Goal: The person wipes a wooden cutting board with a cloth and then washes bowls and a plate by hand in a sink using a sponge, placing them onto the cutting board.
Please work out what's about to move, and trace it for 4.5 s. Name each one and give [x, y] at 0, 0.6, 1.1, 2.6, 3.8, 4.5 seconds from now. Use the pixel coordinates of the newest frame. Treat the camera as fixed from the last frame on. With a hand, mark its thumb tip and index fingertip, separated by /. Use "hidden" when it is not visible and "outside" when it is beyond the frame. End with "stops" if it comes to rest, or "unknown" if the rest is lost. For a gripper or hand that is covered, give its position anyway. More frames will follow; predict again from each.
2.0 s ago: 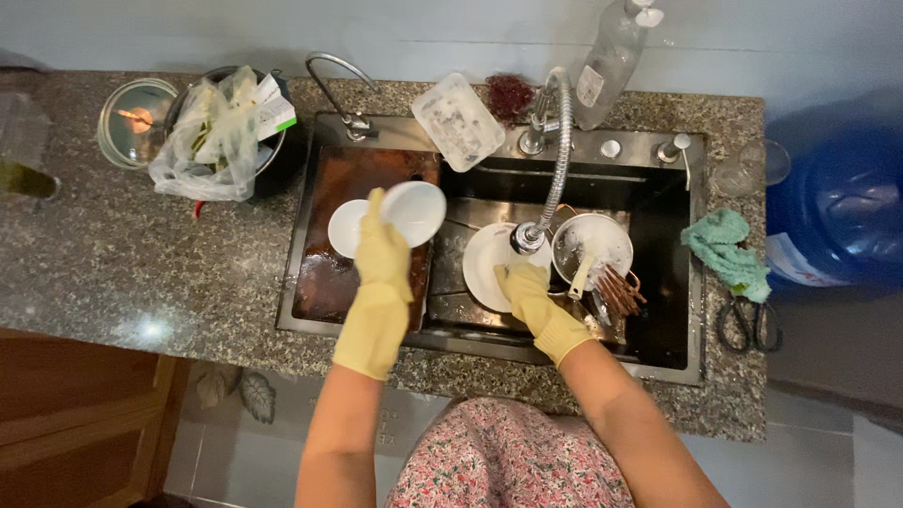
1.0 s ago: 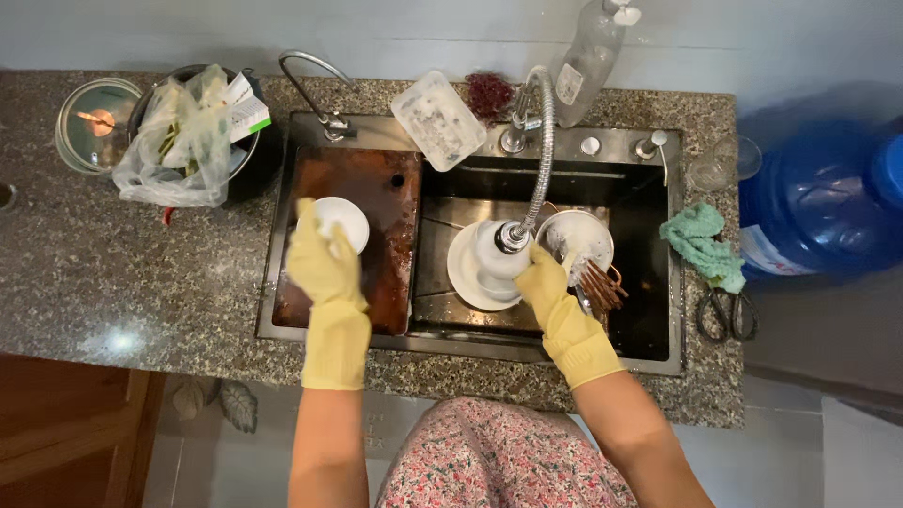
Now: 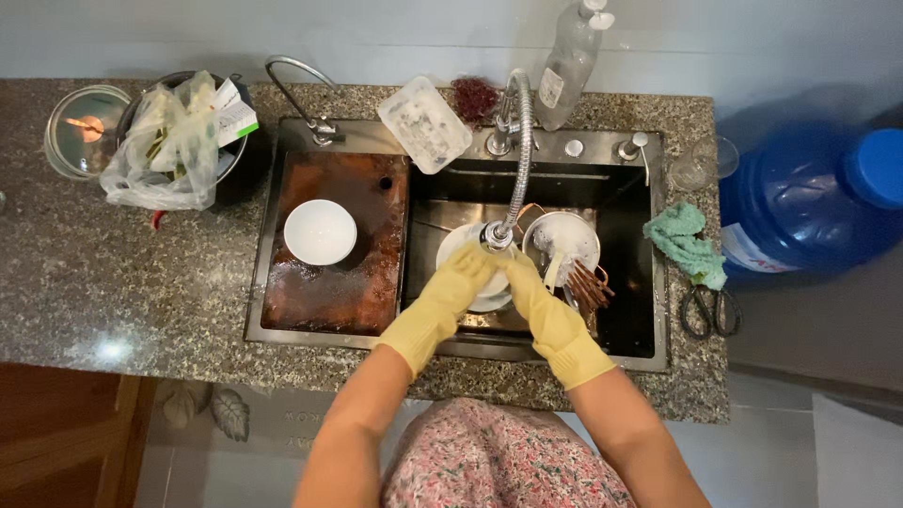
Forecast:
left hand: [496, 286]/[510, 271] [493, 291]/[508, 274] [480, 294]/[501, 270] [457, 290]/[471, 264] [477, 297]/[493, 274] [468, 296]/[480, 277]
right hand: [485, 268]/[488, 250] [494, 259]/[496, 241] [488, 263]/[494, 250] [491, 264]/[499, 254] [499, 267]/[510, 260] [490, 279]/[497, 269]

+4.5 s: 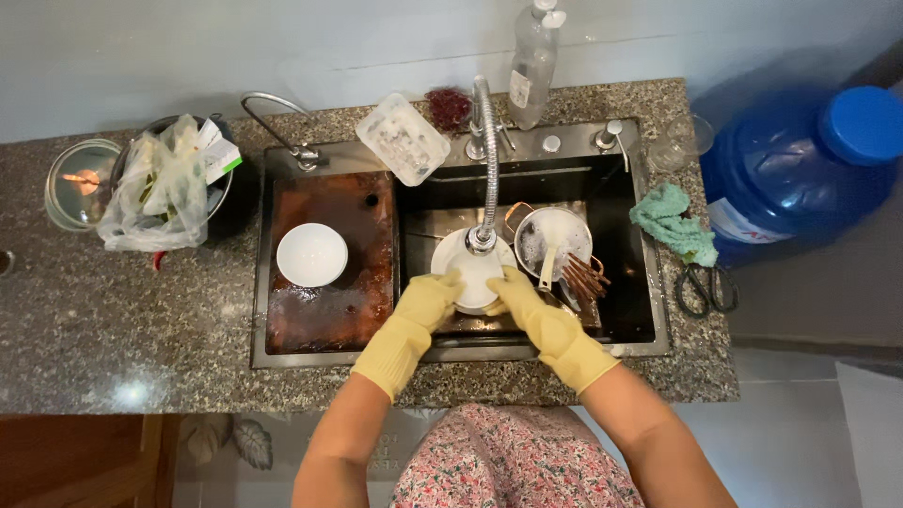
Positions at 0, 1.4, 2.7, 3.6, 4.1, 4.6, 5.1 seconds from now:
small white bowl: [476, 277] [476, 246] [464, 249] [452, 264] [303, 247] [313, 252] [307, 226]
left hand: [465, 300]/[474, 280] [465, 247]/[465, 251] [440, 237]/[452, 256] [456, 283]/[439, 284] [335, 269]/[324, 268] [300, 269]/[289, 275] [302, 244]/[281, 259]
right hand: [483, 280]/[490, 269] [512, 289]/[512, 288] [516, 292]/[514, 291] [518, 295]/[516, 294] [516, 295]/[518, 295] [509, 295]/[508, 284] [446, 284]/[449, 275]

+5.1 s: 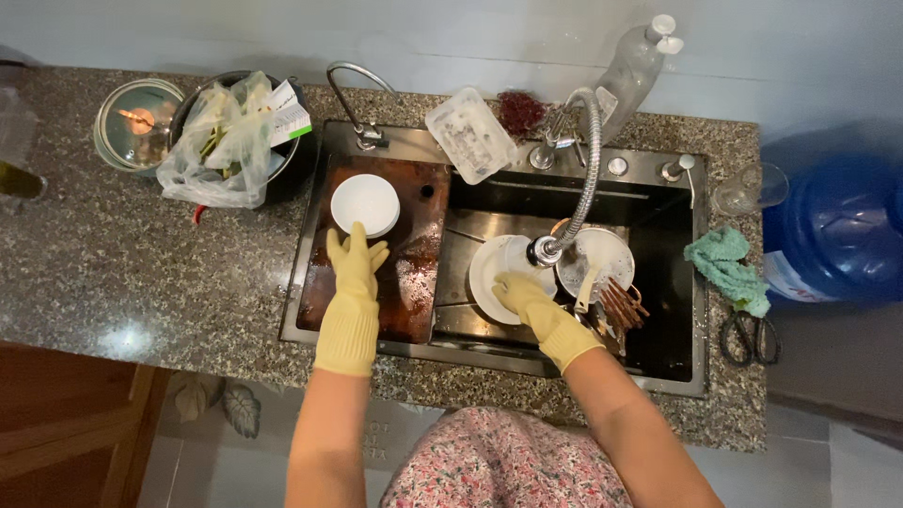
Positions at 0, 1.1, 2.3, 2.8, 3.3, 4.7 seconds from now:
left hand: [357, 222]/[328, 233] [519, 258]/[518, 257] [535, 295]/[531, 275] [529, 272]/[517, 261] [514, 268]/[504, 256] [520, 299]/[526, 278]
right hand: [485, 286]/[487, 277] [560, 283]/[546, 259] [526, 261]/[524, 269] [520, 283]/[520, 262] [542, 241]/[543, 242] [536, 269]/[540, 276]

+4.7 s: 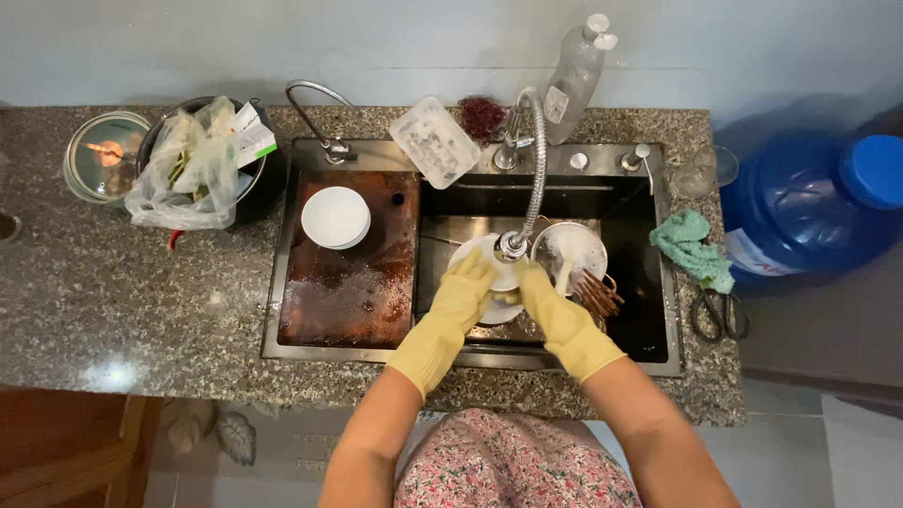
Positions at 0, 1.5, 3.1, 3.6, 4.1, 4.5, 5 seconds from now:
small white bowl: [497, 262] [498, 263] [497, 263] [499, 266] [485, 252] [472, 264] [485, 259]
left hand: [497, 299]/[500, 279] [492, 307]/[498, 280] [500, 292]/[500, 282] [487, 254]/[496, 246] [490, 278]/[479, 260] [494, 294]/[479, 286] [508, 286]/[499, 273]
right hand: [511, 269]/[517, 277] [509, 260]/[515, 259] [555, 293]/[553, 290] [545, 298]/[541, 296] stops

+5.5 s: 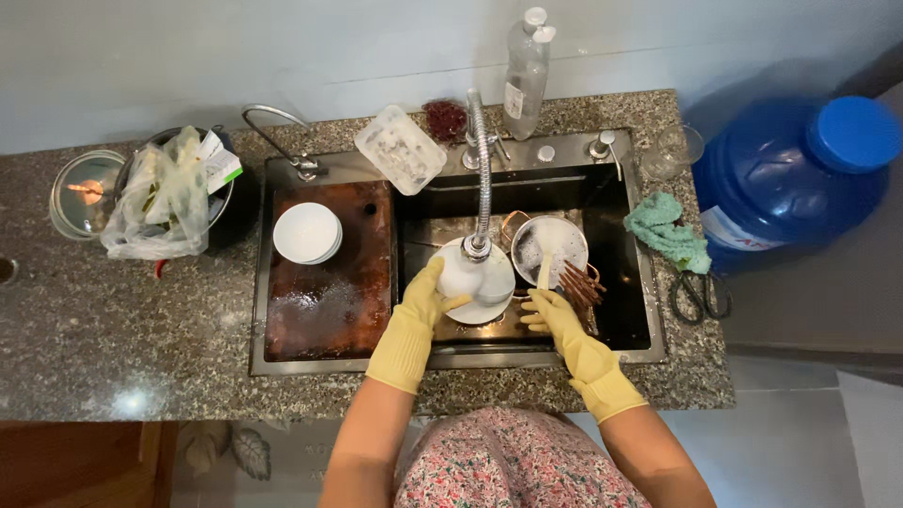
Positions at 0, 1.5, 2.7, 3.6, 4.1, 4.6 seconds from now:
small white bowl: [460, 270] [301, 228] stops
small white bowl: [492, 281] [471, 264] [470, 266] [484, 276] [475, 270] [462, 269]
left hand: [444, 260]/[442, 266] [338, 243]/[324, 223] [496, 297]/[494, 294] [475, 267]/[466, 268] [492, 307]/[503, 273] [465, 302]/[483, 273]
right hand: [526, 291]/[526, 292] [493, 256]/[484, 263] [473, 278]/[491, 261] [497, 289]/[501, 251] [487, 249]/[490, 244] [473, 258]/[482, 258]

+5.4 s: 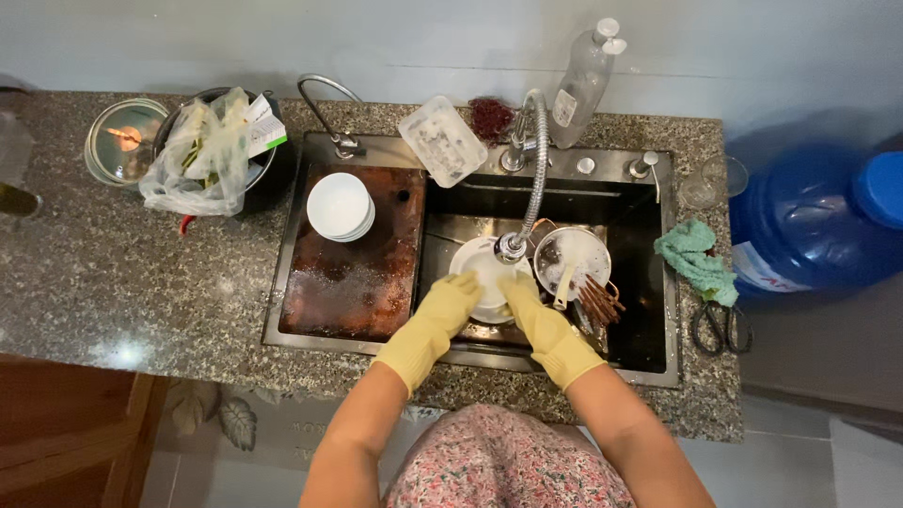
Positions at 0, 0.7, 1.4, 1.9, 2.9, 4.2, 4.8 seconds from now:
small white bowl: [491, 279] [491, 276] [486, 266] [486, 265] [490, 259] [487, 264] [497, 254]
left hand: [482, 308]/[492, 295] [503, 306]/[505, 292] [481, 284]/[499, 274] [494, 277]/[498, 273] [490, 288]/[495, 282] [490, 284]/[486, 288] [499, 282]/[492, 283]
right hand: [491, 285]/[509, 274] [478, 272]/[484, 259] [487, 275]/[501, 268] [486, 259]/[501, 252] [499, 273]/[514, 256] [495, 280]/[514, 270] [512, 266]/[522, 260]

